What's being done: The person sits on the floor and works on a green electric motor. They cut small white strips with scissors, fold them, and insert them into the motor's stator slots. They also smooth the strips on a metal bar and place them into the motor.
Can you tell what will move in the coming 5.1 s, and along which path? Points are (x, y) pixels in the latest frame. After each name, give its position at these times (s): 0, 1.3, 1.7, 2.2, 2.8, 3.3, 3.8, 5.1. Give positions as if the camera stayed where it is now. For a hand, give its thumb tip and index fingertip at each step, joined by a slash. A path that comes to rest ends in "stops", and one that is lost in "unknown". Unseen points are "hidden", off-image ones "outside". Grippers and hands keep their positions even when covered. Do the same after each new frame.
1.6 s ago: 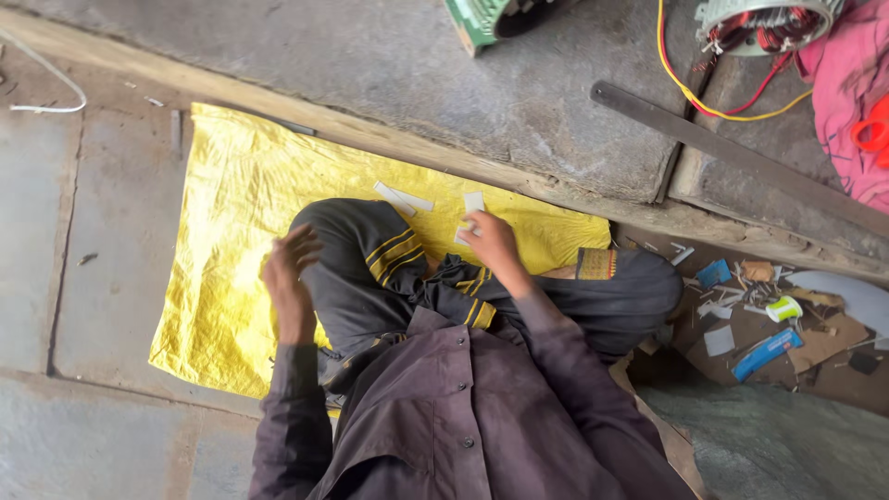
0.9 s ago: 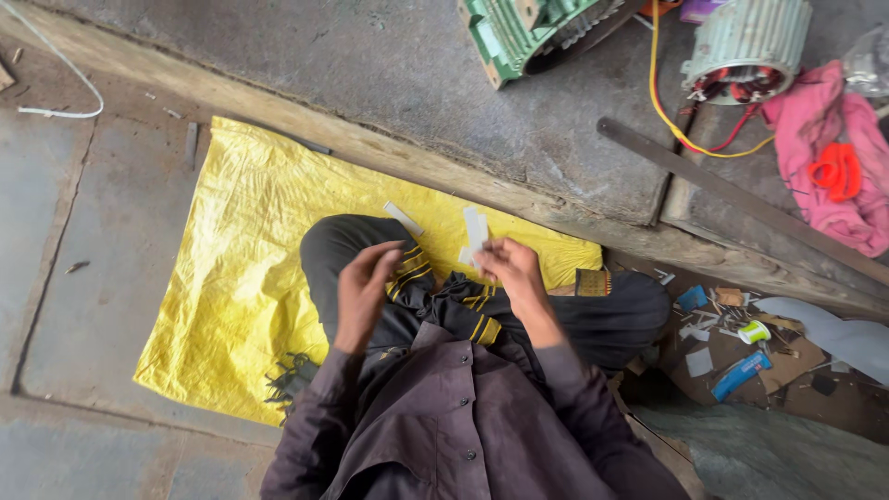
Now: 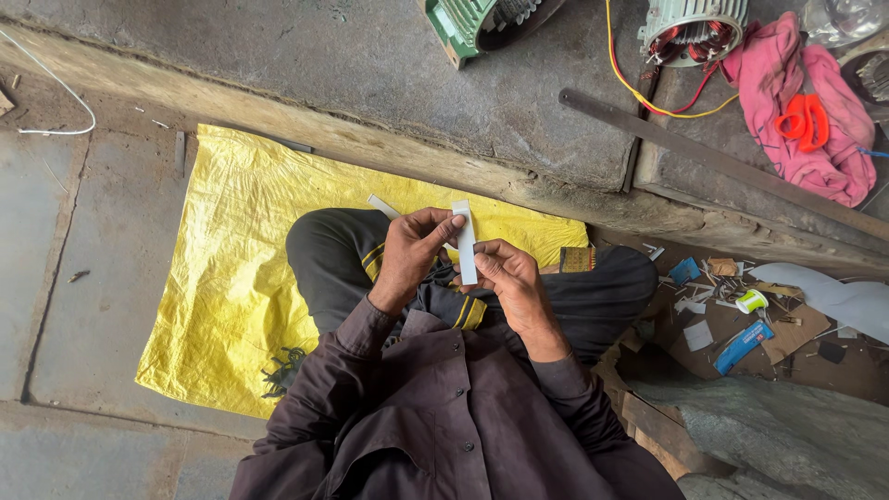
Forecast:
folded white insulation strip: (465, 242) (479, 240) (487, 265) (488, 247) (477, 206) (488, 44) (493, 54) (494, 49)
left hand: (456, 220)/(462, 221) (470, 238)/(473, 220) (468, 244)/(479, 232) (466, 236)/(471, 224) (469, 204)/(473, 192) (440, 134)/(434, 117) (416, 126)/(414, 116) (417, 133)/(419, 123)
right hand: (481, 258)/(470, 255) (478, 248)/(485, 232) (481, 302)/(477, 235) (472, 245)/(490, 219) (485, 205)/(489, 196) (489, 46)/(492, 42) (484, 40)/(488, 41) (479, 44)/(503, 27)

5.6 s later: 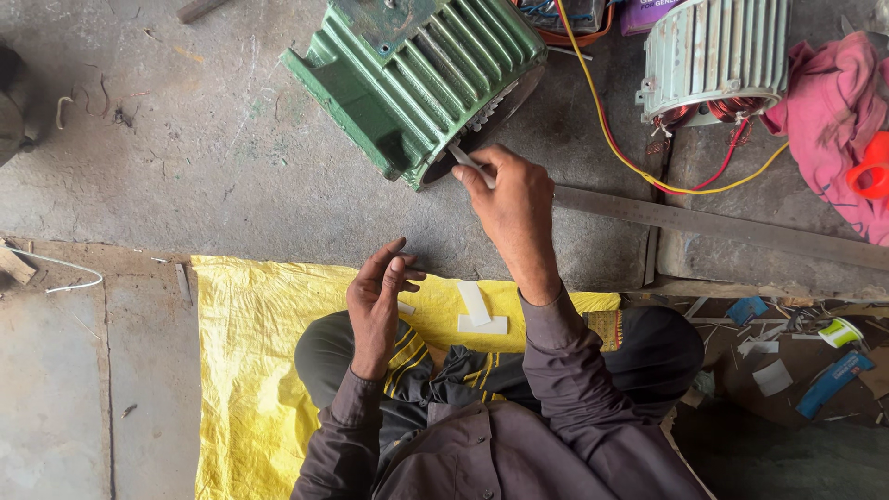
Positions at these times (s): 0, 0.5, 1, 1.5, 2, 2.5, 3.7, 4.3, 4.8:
folded white insulation strip: (471, 165) (460, 155) (467, 158) (467, 160) (468, 161) (468, 162) (456, 156) stops
left hand: (397, 263)/(401, 242) (397, 261)/(401, 240) (397, 260)/(401, 239) (397, 260)/(401, 241) (396, 260)/(401, 241) (396, 260)/(401, 240) (395, 259)/(399, 242) (395, 259)/(400, 242) (370, 238)/(374, 216)
right hand: (456, 167)/(468, 164) (456, 159)/(464, 154) (450, 155)/(458, 149) (454, 153)/(457, 150) (457, 163)/(467, 157) (455, 167)/(468, 156) (464, 166)/(465, 156) (457, 157)/(463, 160) (459, 158)/(462, 152)

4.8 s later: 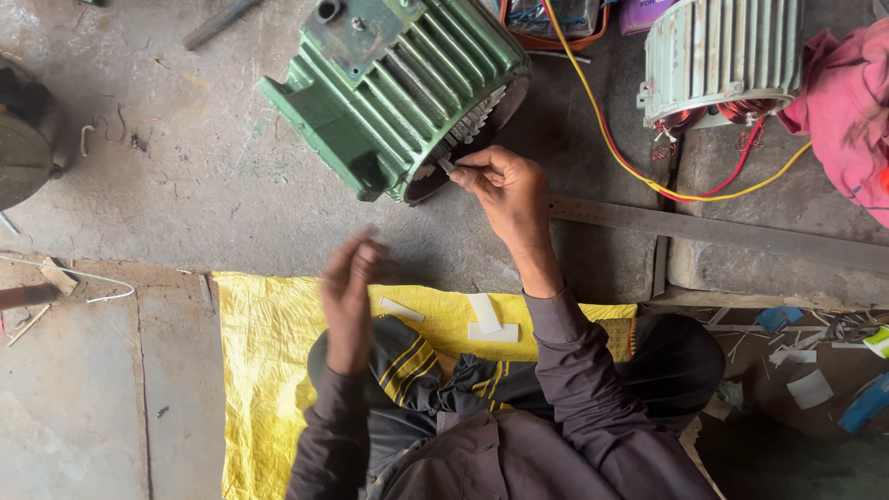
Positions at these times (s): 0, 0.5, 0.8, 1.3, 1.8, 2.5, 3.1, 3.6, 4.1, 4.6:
green finned motor housing: (399, 89) (386, 91) (379, 95) (356, 102) (353, 101) (403, 95) (441, 88) (419, 99) (412, 99) (420, 88)
left hand: (368, 253)/(373, 230) (307, 110)/(315, 117) (299, 133)/(308, 117) (274, 127)/(281, 114) (278, 136)/(284, 119) (315, 108)/(340, 101) (337, 91)/(366, 86) (333, 96)/(361, 90) (326, 99)/(352, 91) (337, 48)/(354, 49)
right hand: (455, 170)/(459, 164) (445, 169)/(452, 163) (440, 167)/(449, 164) (437, 165)/(448, 166) (435, 169)/(446, 168) (449, 167)/(456, 161) (458, 162)/(476, 162) (452, 166)/(467, 163) stops

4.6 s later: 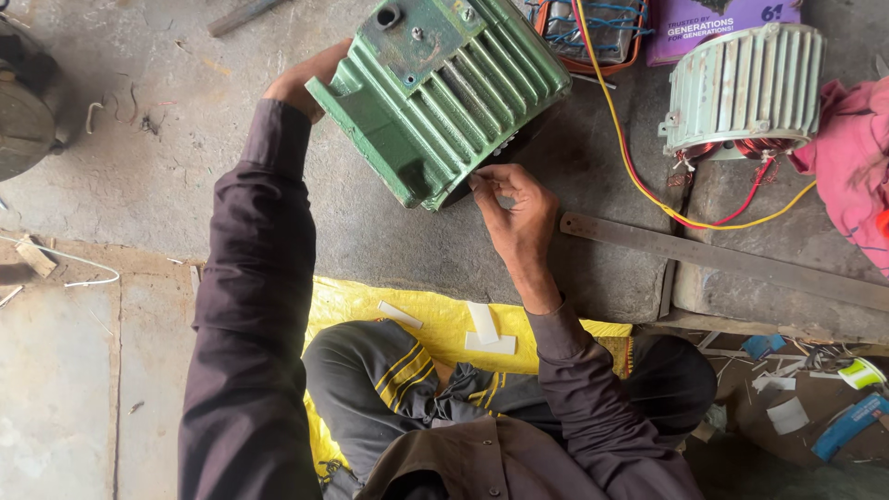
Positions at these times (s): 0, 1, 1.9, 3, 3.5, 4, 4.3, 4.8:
left hand: (359, 46)/(374, 49) (369, 67)/(371, 57) (375, 58)/(381, 46) (377, 67)/(378, 47) (374, 49)/(385, 48) (373, 90)/(372, 50) (371, 63)/(377, 48) (374, 60)/(381, 43)

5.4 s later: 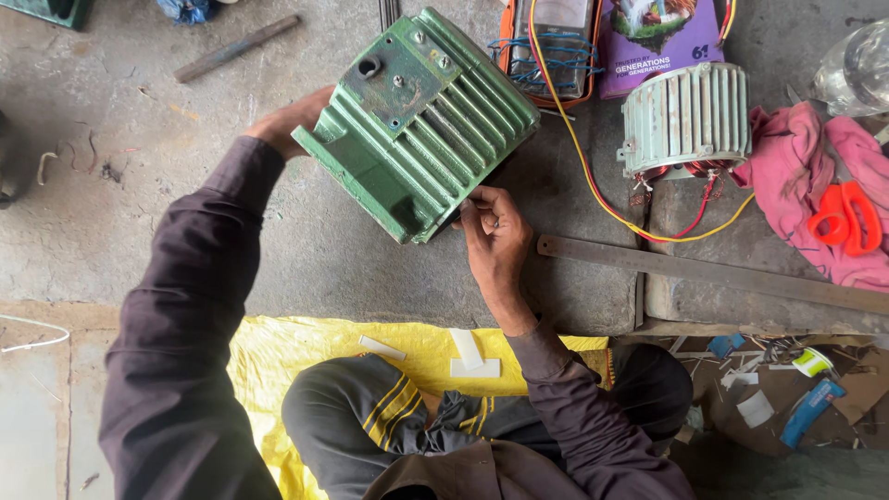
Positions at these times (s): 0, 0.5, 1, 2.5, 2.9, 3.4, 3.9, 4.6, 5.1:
green finned motor housing: (417, 125) (425, 262) stops
orange-handled scissors: (843, 210) (843, 210) (843, 210) (843, 210) (843, 210) (843, 210) (843, 210) (838, 207) (869, 203)
folded white insulation strip: hidden (236, 288) (437, 401) (372, 489) (348, 486) (373, 475) (412, 482) (414, 456) (387, 435)
flat white insulation strip: (382, 347) (382, 347) (382, 347) (382, 347) (365, 343) (469, 307) (461, 254) stops
left hand: (360, 134)/(365, 92) (172, 326)/(172, 330) (402, 426)/(399, 414) (374, 490)/(374, 477) (353, 485)/(355, 475) (392, 465)/(395, 453) (416, 484)/(416, 479) (414, 461)/(413, 458) (386, 443)/(389, 429)
right hand: (465, 202)/(465, 195) (468, 209)/(472, 197) (471, 388)/(466, 376) (394, 371)/(394, 355) (362, 342)/(359, 334) (504, 285)/(495, 281) (541, 328)/(538, 308) (838, 214)/(860, 197) (817, 235)/(831, 203)

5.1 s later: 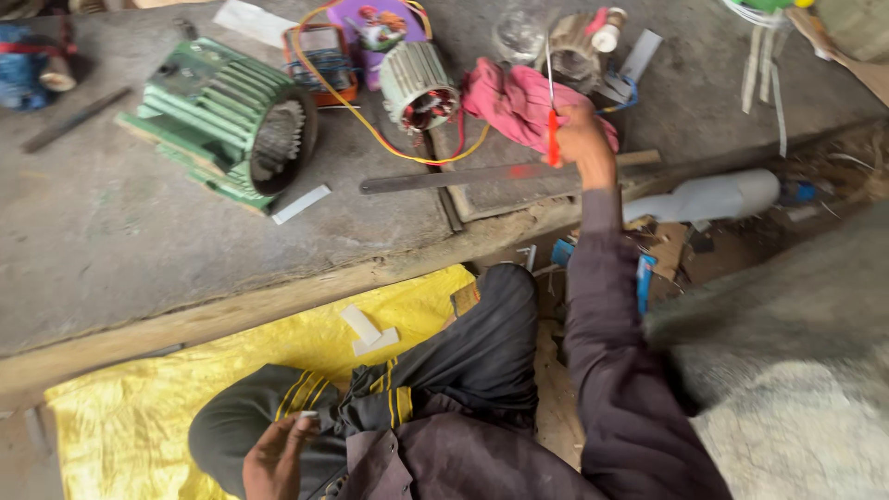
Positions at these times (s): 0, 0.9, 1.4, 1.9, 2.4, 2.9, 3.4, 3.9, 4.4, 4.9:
orange-handled scissors: (551, 106) (431, 350) (442, 344) (444, 342) (451, 337) (452, 336) (448, 342) (464, 326) (477, 317) (476, 320)
folded white insulation strip: (307, 415) (408, 313) (424, 312) (428, 309) (430, 306) (430, 306) (431, 309) (435, 314) hidden hidden
flat white insulation strip: (300, 204) (300, 204) (300, 204) (300, 204) (300, 204) (300, 204) (300, 204) (300, 204) (300, 204) (318, 191)
left hand: (306, 419)/(309, 412) (407, 320)/(404, 321) (424, 316)/(420, 323) (427, 313)/(422, 320) (428, 309)/(424, 316) (428, 310)/(424, 319) (431, 313)/(427, 320) (431, 316)/(429, 324) (339, 325)/(335, 322) (308, 196)/(313, 191)
right hand: (541, 136)/(542, 117) (462, 416)/(422, 351) (464, 408)/(434, 342) (462, 402)/(436, 343) (466, 383)/(444, 342) (464, 400)/(449, 344) (463, 403)/(444, 348) (471, 383)/(456, 326) (479, 367)/(472, 320) (478, 368)/(471, 323)

